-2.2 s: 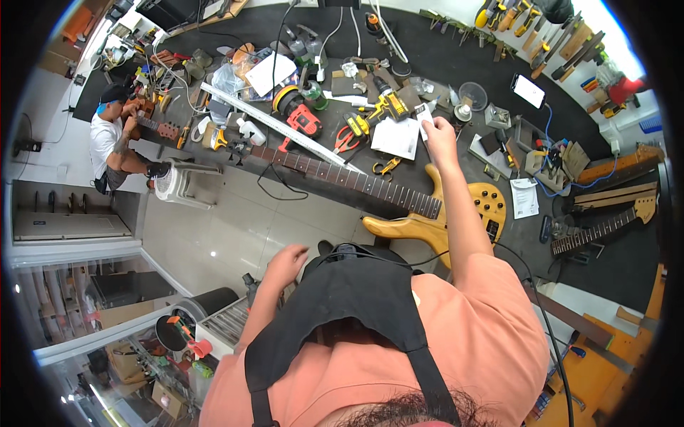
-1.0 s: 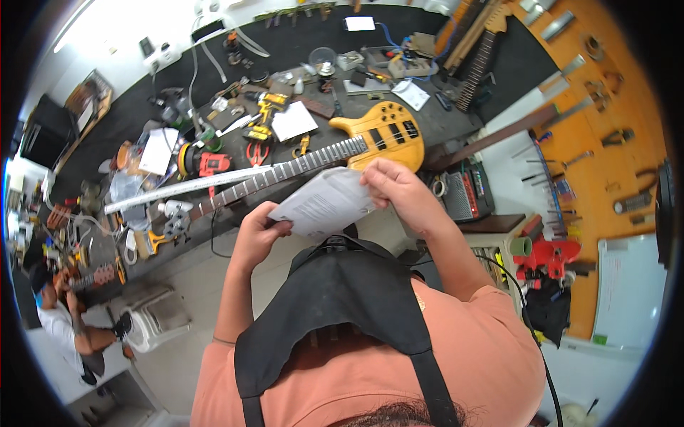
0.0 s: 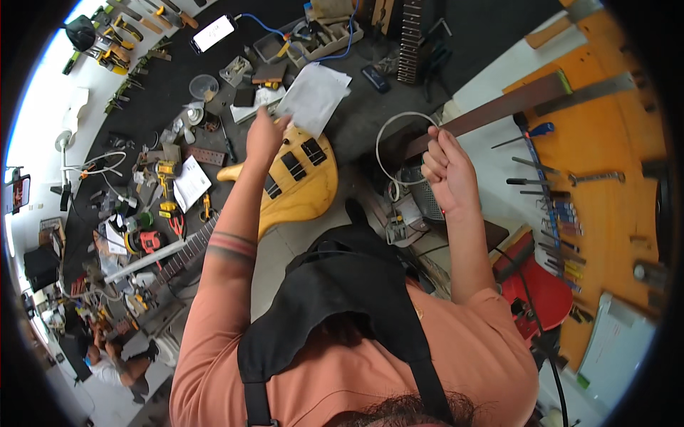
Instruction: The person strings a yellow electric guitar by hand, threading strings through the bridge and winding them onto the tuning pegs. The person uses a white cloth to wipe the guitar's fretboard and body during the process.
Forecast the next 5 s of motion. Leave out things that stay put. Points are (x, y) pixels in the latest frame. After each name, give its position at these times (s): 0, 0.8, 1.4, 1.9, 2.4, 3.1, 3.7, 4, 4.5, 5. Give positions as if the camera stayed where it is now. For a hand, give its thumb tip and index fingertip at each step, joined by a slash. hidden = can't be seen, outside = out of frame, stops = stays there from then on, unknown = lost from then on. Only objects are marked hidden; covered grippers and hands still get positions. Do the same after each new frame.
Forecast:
white paper string envelope: (313, 98) (335, 80) stops
metal bass string: (407, 147) (244, 171) (201, 295) (188, 277) (176, 277) (179, 244) (184, 255) (177, 269) (176, 297) (194, 317)
left hand: (290, 118)/(273, 114) (245, 203)/(250, 202) (196, 315)/(200, 312) (196, 301)/(201, 300) (186, 300)/(191, 297) (198, 273)/(202, 273) (176, 280)/(182, 281) (180, 293)/(186, 292) (185, 320)/(188, 310) (189, 337)/(199, 333)
right hand: (445, 132)/(431, 131) (283, 150)/(277, 162) (217, 284)/(221, 285) (199, 270)/(203, 269) (189, 265)/(191, 263) (197, 239)/(198, 233) (216, 224)/(215, 228) (198, 253)/(207, 256) (183, 279)/(188, 275) (203, 293)/(189, 291)

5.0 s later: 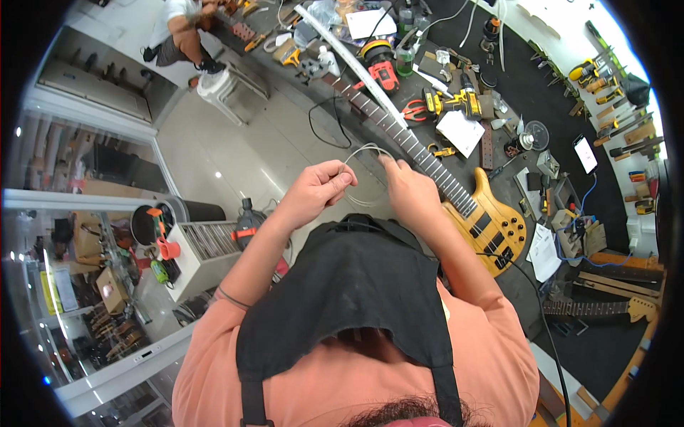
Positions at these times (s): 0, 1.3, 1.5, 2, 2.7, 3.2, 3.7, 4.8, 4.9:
metal bass string: (367, 173) (377, 246) (380, 260) (351, 231) (360, 224) (390, 249) (397, 243) (355, 199) (386, 228)
left hand: (350, 174)/(354, 186) (367, 236)/(367, 251) (370, 241)/(365, 254) (334, 224)/(340, 235) (330, 237)/(341, 240) (371, 261)/(374, 266) (381, 241)/(382, 243) (269, 211)/(267, 204) (278, 212)/(274, 202)
right hand: (392, 179)/(388, 158) (392, 234)/(386, 218) (419, 239)/(410, 233) (433, 238)/(438, 222) (389, 255)/(389, 244) (406, 258)/(411, 226) (473, 221)/(440, 238) (524, 203)/(521, 184) (498, 192)/(492, 173)

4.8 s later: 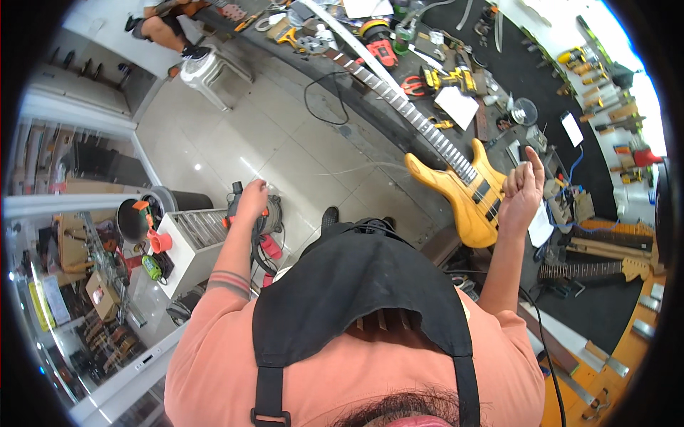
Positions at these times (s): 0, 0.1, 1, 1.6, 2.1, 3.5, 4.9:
metal bass string: (369, 165) (405, 191) (395, 174) (362, 182) (437, 209) (511, 230) (500, 223)
left hand: (270, 188)/(267, 182) (279, 189)/(273, 179) (309, 192)/(309, 185) (346, 187)/(346, 185) (395, 205)/(399, 200) (481, 223)/(482, 220) (499, 209)/(499, 207)
right hand: (529, 163)/(525, 147) (508, 153)/(501, 136) (425, 170)/(420, 164) (378, 184)/(376, 181) (455, 226)/(452, 219) (511, 237)/(508, 234) (504, 234)/(505, 232)

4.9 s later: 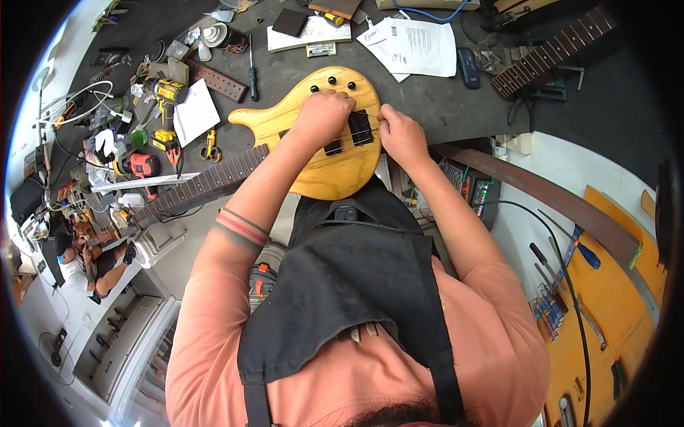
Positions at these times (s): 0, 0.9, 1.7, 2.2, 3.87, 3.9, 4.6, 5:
white paper string envelope: (196, 112) (196, 112) (196, 112) (196, 112) (200, 115) (199, 115) (279, 189) (307, 214)
metal bass string: (369, 113) (325, 130) (248, 174) (235, 160) (225, 150) stops
left hand: (341, 112)/(340, 111) (257, 167)/(250, 166) (131, 259)/(131, 263) (111, 243)/(112, 247) (216, 255)/(219, 250) (217, 244)/(220, 239) (292, 210)/(285, 184) (285, 233)/(285, 214)
right hand: (385, 121)/(385, 117) (395, 129)/(399, 125) (429, 128)/(429, 127) (433, 135)/(443, 125) (223, 115)/(221, 105) (223, 115)/(221, 106) (294, 196)/(278, 182) (315, 216)/(306, 205)

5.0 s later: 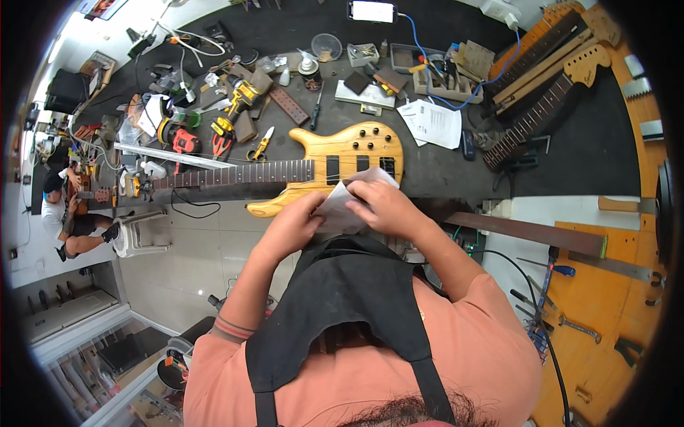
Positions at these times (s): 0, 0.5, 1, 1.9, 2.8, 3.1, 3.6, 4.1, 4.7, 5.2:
white paper string envelope: (347, 205) (407, 191) (449, 133) (455, 131) stops
metal bass string: hidden (480, 177) (516, 215) (348, 213) (200, 293) (210, 296) (284, 274) (367, 224) (387, 202) (384, 205)
left hand: (322, 220)/(328, 203) (369, 191)/(377, 175) (413, 137)/(415, 121) (329, 217)/(335, 215) (182, 290)/(186, 284) (189, 292)/(191, 290) (262, 268)/(263, 270) (342, 220)/(341, 224) (368, 197)/(368, 202) (366, 202)/(364, 205)
right hand: (355, 205)/(352, 195) (514, 178)/(505, 172) (538, 233)/(533, 224) (353, 204)/(353, 207) (199, 274)/(201, 276) (218, 284)/(222, 281) (351, 240)/(348, 230) (442, 256)/(437, 253) (438, 263)/(435, 253) (438, 261)/(438, 253)

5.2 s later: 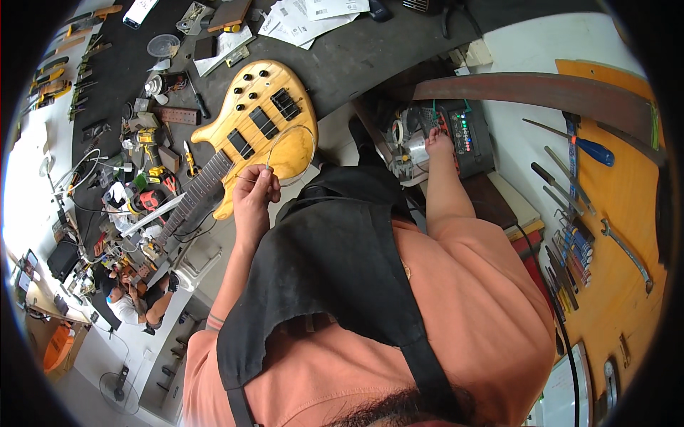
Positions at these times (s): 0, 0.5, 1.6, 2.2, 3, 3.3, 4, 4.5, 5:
metal bass string: (291, 154) (287, 165) (303, 166) (318, 173) (327, 166) (273, 166) (219, 249) (224, 283) (216, 289)
left hand: (265, 169)/(269, 171) (264, 183)/(268, 183) (281, 187)/(283, 182) (292, 186)/(295, 179) (300, 178)/(303, 172) (268, 178)/(265, 171) (220, 253)/(210, 239) (226, 281)/(209, 266) (205, 289)/(202, 283)
right hand: (442, 135)/(438, 125) (444, 130)/(438, 123) (395, 134)/(398, 141) (436, 134)/(454, 122) (353, 143)/(350, 131) (281, 159)/(286, 152) (207, 242)/(209, 237) (215, 278)/(214, 276) (212, 291)/(221, 279)

